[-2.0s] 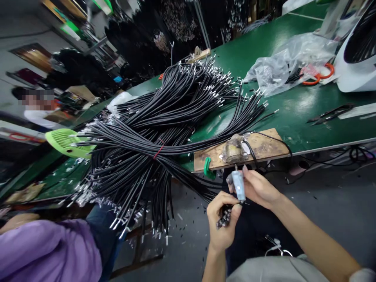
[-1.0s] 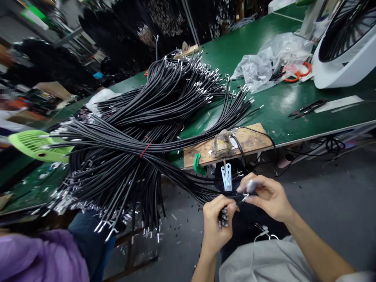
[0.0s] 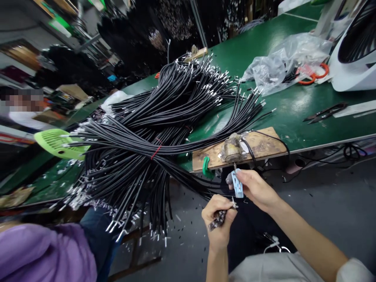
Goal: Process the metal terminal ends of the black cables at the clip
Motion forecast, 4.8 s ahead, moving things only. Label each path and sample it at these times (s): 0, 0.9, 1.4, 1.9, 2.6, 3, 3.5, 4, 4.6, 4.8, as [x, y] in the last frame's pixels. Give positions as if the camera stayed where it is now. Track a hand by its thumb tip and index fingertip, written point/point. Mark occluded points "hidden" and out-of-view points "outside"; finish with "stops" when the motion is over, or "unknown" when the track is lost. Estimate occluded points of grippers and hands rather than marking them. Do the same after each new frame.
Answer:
bunch of black cables: [219, 219] [221, 246] [232, 233] [241, 220] [225, 226] [228, 226] [226, 223] [231, 235] [219, 224] [222, 216]
left hand: [234, 209]/[233, 208] [239, 236]/[243, 222] [242, 222]/[238, 220] [244, 214]/[245, 209] [235, 210]/[237, 227] [238, 212]/[237, 224] [238, 211]/[240, 221] [248, 243]/[246, 236] [236, 213]/[231, 216] [237, 205]/[233, 208]
right hand: [236, 172]/[231, 185] [266, 179]/[271, 179] [243, 215]/[242, 216] [250, 203]/[249, 203] [242, 215]/[240, 210] [242, 206]/[245, 208] [243, 210]/[239, 202] [251, 219]/[251, 233] [240, 172]/[240, 188] [235, 172]/[234, 186]

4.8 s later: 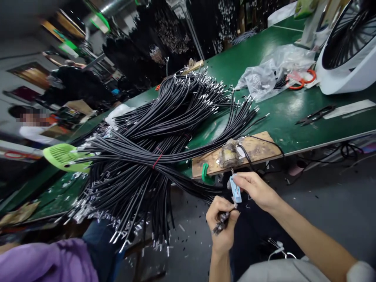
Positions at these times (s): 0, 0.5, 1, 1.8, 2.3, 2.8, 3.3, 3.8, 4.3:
bunch of black cables: [222, 222] [222, 228] [228, 230] [226, 228] [225, 227] [225, 231] [222, 219] [233, 221] [228, 229]
left hand: [237, 210]/[232, 213] [238, 216]/[240, 217] [240, 218]/[238, 218] [236, 211]/[239, 227] [240, 217]/[243, 231] [242, 219]/[238, 223] [239, 209]/[237, 217] [246, 218]/[244, 216] [238, 216]/[239, 220]
right hand: [232, 177]/[233, 192] [251, 183]/[249, 192] [244, 207]/[244, 212] [243, 209]/[252, 201] [245, 217]/[247, 225] [239, 182]/[240, 197] [239, 177]/[233, 194] [247, 216]/[246, 214] [244, 206]/[243, 214]

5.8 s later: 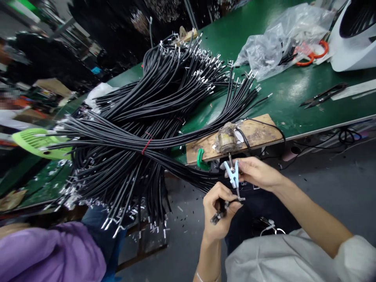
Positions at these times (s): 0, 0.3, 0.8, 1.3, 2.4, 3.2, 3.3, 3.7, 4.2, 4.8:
bunch of black cables: [220, 211] [218, 203] [219, 211] [223, 213] [216, 212] [228, 214] [230, 215] [230, 208] [224, 213] [220, 217]
left hand: [241, 203]/[234, 205] [238, 195]/[231, 198] [239, 202]/[238, 203] [236, 202]/[235, 202] [234, 201]/[234, 207] [238, 204]/[238, 207] [239, 204]/[239, 208] [235, 197]/[238, 197] [233, 196]/[236, 204] [240, 204]/[237, 206]
right hand: [238, 163]/[233, 174] [233, 160]/[227, 173] [253, 176]/[251, 178] [239, 193]/[244, 200] [240, 196]/[238, 196] [247, 200]/[243, 191] [249, 198]/[245, 194] [244, 195]/[247, 191] [242, 189]/[239, 185] [239, 166]/[240, 178]

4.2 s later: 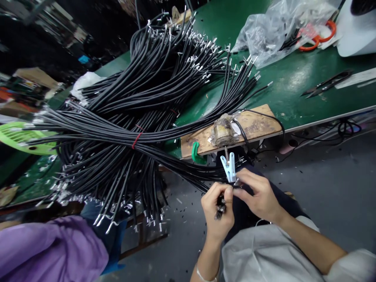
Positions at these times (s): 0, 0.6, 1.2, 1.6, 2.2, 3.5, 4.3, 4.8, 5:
left hand: [230, 190]/[233, 197] [237, 198]/[234, 199] [231, 191]/[232, 193] [238, 194]/[239, 193] [234, 195]/[236, 191] [235, 191]/[236, 199] [231, 188]/[233, 204] [239, 198]/[236, 202] [239, 199]/[234, 201]
right hand: [240, 183]/[237, 179] [237, 159]/[237, 171] [244, 152]/[234, 165] [247, 190]/[243, 188] [240, 183]/[244, 191] [244, 182]/[246, 183] [240, 188]/[240, 193] [237, 185]/[244, 195] [235, 159]/[232, 173]

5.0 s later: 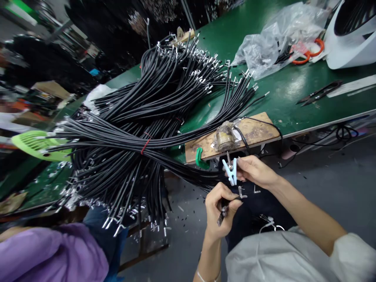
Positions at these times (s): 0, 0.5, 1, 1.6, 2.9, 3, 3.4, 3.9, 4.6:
bunch of black cables: [223, 210] [217, 203] [227, 201] [221, 208] [215, 207] [218, 205] [220, 207] [217, 202] [229, 200]
left hand: [240, 201]/[236, 204] [234, 191]/[233, 195] [242, 199]/[242, 200] [232, 196]/[235, 202] [227, 192]/[232, 203] [229, 192]/[233, 206] [237, 199]/[234, 202] [233, 195]/[229, 198] [241, 197]/[241, 197]
right hand: [236, 163]/[233, 177] [236, 155]/[229, 176] [237, 198]/[235, 198] [238, 189]/[237, 195] [242, 200]/[241, 189] [240, 196]/[238, 191] [237, 192]/[244, 196] [229, 160]/[227, 172] [239, 198]/[237, 191]

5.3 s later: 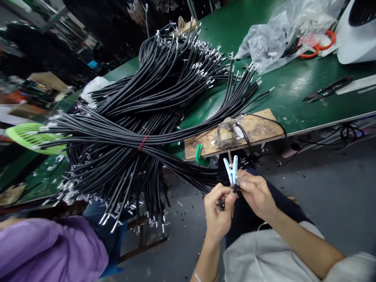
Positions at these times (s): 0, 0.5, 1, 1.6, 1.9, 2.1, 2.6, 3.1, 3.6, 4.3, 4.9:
bunch of black cables: [221, 204] [221, 206] [220, 201] [213, 200] [216, 198] [218, 195] [210, 192] [224, 202] [220, 206] [219, 204] [224, 202]
left hand: [233, 193]/[235, 199] [237, 196]/[233, 209] [239, 197]/[236, 201] [231, 195]/[226, 197] [234, 192]/[230, 193] [235, 191]/[234, 192] [218, 187]/[230, 182] [236, 193]/[235, 191] [230, 191]/[233, 206] [230, 188]/[231, 197] [239, 194]/[235, 199]
right hand: [238, 183]/[237, 192] [237, 187]/[238, 187] [241, 192]/[240, 194] [231, 153]/[226, 167] [230, 158]/[229, 173] [236, 155]/[226, 172] [244, 179]/[245, 179] [241, 182]/[240, 187] [237, 189]/[233, 186] [239, 201]/[239, 200] [243, 190]/[238, 177]

